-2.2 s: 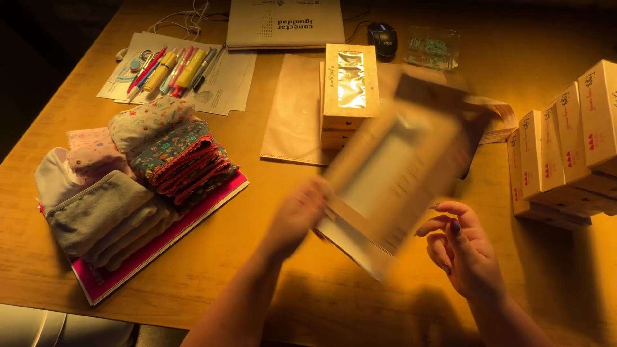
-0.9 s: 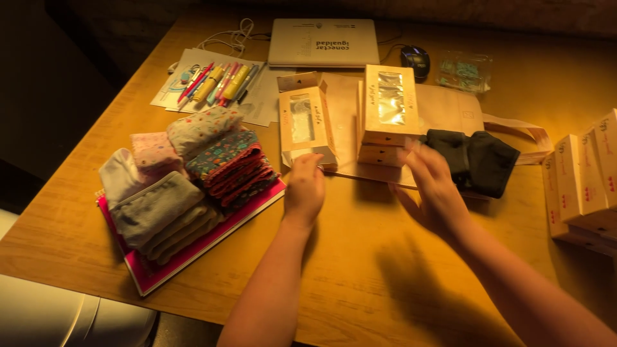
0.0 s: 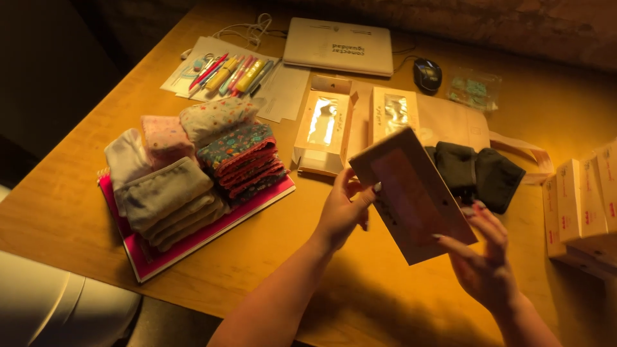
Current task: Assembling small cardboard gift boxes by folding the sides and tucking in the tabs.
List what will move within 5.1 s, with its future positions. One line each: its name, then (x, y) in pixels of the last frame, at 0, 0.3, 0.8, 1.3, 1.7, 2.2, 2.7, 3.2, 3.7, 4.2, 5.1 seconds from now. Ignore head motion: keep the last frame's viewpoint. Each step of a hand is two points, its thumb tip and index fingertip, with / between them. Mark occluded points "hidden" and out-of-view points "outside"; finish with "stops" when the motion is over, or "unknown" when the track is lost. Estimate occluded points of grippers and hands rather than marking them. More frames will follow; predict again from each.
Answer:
cardboard window gift box: (412, 196) (447, 222) (458, 223) (468, 234) (460, 240) (459, 241) (447, 248) (442, 254) (450, 247) (444, 262) (477, 227)
left hand: (377, 187)/(365, 170) (411, 234)/(407, 202) (399, 218)/(403, 203) (404, 231)/(408, 204) (401, 238)/(399, 217) (394, 218)/(403, 226) (391, 218)/(402, 199) (397, 227)/(408, 222) (405, 221)/(410, 217) (401, 217)/(408, 220) (399, 221)/(405, 221)
right hand: (452, 240)/(438, 239) (451, 263)/(455, 242) (500, 256)/(502, 233) (517, 261)/(515, 231) (506, 262)/(501, 233) (533, 252)/(503, 230) (515, 251)/(489, 233) (496, 261)/(482, 238) (509, 243)/(487, 235) (494, 253)/(478, 241) (560, 234)/(522, 224)

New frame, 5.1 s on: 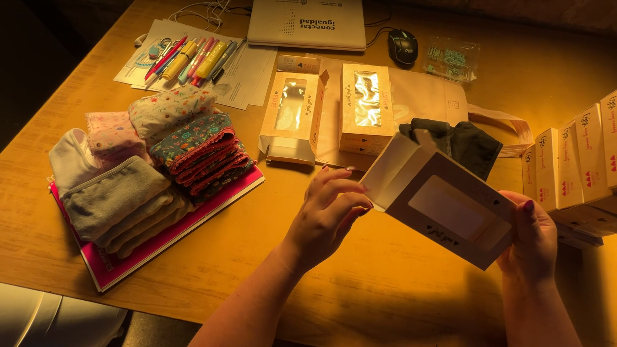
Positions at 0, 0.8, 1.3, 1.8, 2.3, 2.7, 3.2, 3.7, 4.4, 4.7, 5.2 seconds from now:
cardboard window gift box: (445, 204) (427, 189) (387, 217) (384, 214) (383, 214) (379, 213) (389, 231) (389, 224) (390, 219) (389, 215) (396, 220)
left hand: (361, 205)/(365, 205) (354, 199)/(358, 200) (374, 223)/(393, 213) (361, 210)/(378, 211) (370, 211)/(383, 212) (365, 205)/(376, 201) (382, 230)/(396, 217) (394, 243)/(400, 221) (404, 238)/(415, 225) (401, 241)/(419, 230) (402, 250)/(421, 245)
right hand: (531, 205)/(494, 196) (481, 212)/(459, 203) (433, 251)/(439, 225) (445, 250)/(457, 233) (444, 256)/(460, 245) (487, 275)/(466, 244) (447, 264)/(440, 261) (463, 278)/(439, 267) (436, 271)/(432, 269) (445, 262)/(436, 265) (456, 231)/(456, 233)

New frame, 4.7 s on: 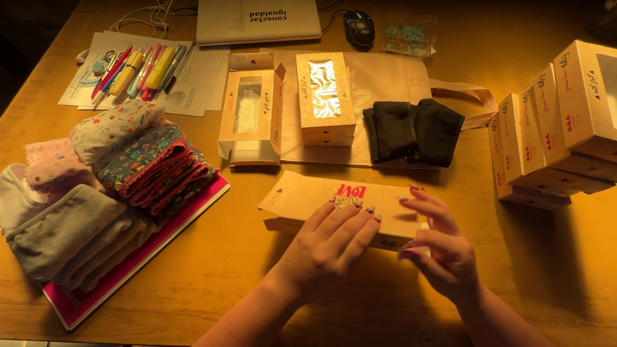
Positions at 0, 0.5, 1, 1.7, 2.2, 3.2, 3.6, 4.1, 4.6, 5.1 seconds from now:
cardboard window gift box: (347, 210) (356, 214) (384, 211) (380, 262) (372, 264) (380, 242) (370, 224) (333, 137) (240, 103) (236, 104)
left hand: (359, 237)/(377, 222) (358, 248)/(376, 239) (318, 241)/(303, 206) (364, 246)/(365, 215) (359, 237)/(358, 211) (366, 234)/(367, 235) (345, 216)/(341, 231) (266, 194)/(256, 166) (270, 171)/(248, 149) (270, 171)/(264, 149)
right hand: (407, 251)/(401, 254) (420, 215)/(422, 217) (469, 229)/(461, 206) (433, 220)/(447, 194) (427, 245)/(428, 199) (394, 231)/(398, 197) (392, 230)/(393, 210) (349, 181)/(349, 161) (276, 109)/(285, 102) (300, 123)/(325, 87)

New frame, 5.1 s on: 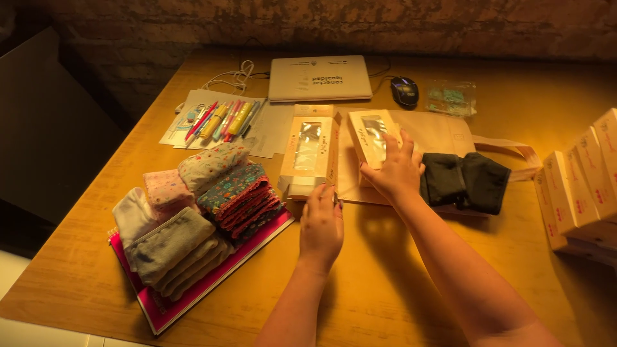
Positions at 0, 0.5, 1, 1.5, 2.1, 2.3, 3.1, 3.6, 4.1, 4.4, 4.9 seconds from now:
cardboard window gift box: (377, 141) (411, 230) (438, 229) (459, 233) (457, 240) (459, 240) (458, 238) (451, 254) (450, 256) (453, 238) (444, 250)
left hand: (337, 206)/(332, 187) (355, 206)/(356, 195) (381, 224)/(384, 208) (392, 244)/(397, 218) (389, 234)/(390, 212) (383, 231)/(395, 226) (380, 233)/(384, 214) (395, 246)/(395, 217) (397, 243)/(404, 244) (391, 234)/(377, 206) (388, 231)/(387, 216)
right hand: (361, 168)/(384, 139) (426, 283)/(432, 249) (500, 237)/(486, 218) (528, 236)/(525, 221) (525, 231)/(511, 215) (524, 229)/(510, 214) (529, 233)/(516, 220) (511, 249)/(508, 231) (512, 249)/(505, 232) (521, 231)/(510, 220) (503, 230)/(488, 222)

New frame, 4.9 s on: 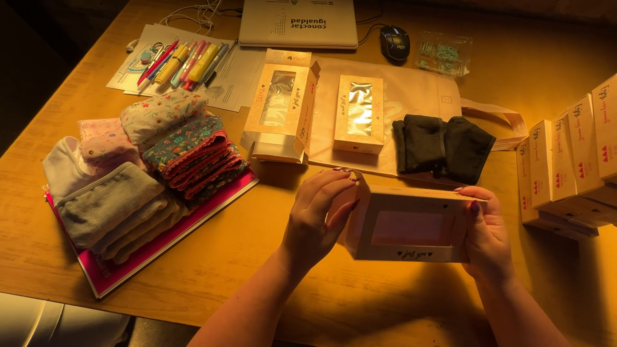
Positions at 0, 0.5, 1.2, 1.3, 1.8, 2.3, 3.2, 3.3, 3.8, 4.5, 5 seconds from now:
cardboard window gift box: (410, 224) (409, 232) (442, 189) (437, 191) (427, 198) (424, 207) (407, 223) (407, 222) (396, 240) (416, 226) (419, 222)
left hand: (351, 199)/(350, 183) (355, 205)/(367, 200) (360, 208)/(365, 209) (366, 211)/(368, 210) (361, 208)/(367, 210) (326, 187)/(332, 168) (321, 181)/(326, 212) (315, 180)/(325, 212) (327, 189)/(322, 216) (331, 195)/(332, 224) (349, 210)/(330, 233)
right hand: (476, 203)/(463, 194) (473, 209)/(462, 197) (513, 188)/(499, 185) (507, 192)/(493, 187) (503, 196)/(484, 185) (503, 202)/(474, 183) (480, 208)/(460, 186) (479, 207)/(462, 187) (465, 221)/(444, 200) (493, 205)/(457, 190) (497, 202)/(461, 188)

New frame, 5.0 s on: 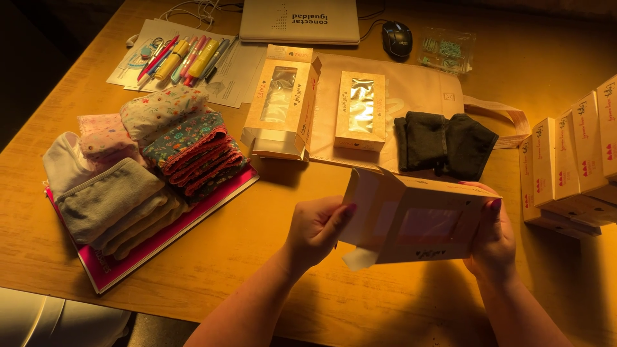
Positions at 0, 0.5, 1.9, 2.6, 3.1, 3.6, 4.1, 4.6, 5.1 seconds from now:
cardboard window gift box: (420, 220) (416, 227) (396, 198) (398, 204) (398, 197) (407, 220) (402, 211) (401, 207) (399, 197)
left hand: (350, 208)/(330, 231) (340, 198)/(335, 227) (359, 209)/(376, 203) (360, 208)/(379, 202) (358, 205)/(370, 191) (374, 220)/(389, 211) (375, 222)/(383, 197) (369, 217)/(378, 194) (363, 209)/(375, 199)
right hand: (499, 200)/(463, 185) (496, 206)/(468, 186) (442, 244)/(469, 226) (457, 261)/(478, 240) (449, 254)/(454, 232) (448, 251)/(450, 254) (482, 247)/(511, 244) (479, 251)/(474, 256) (470, 226)/(474, 227)

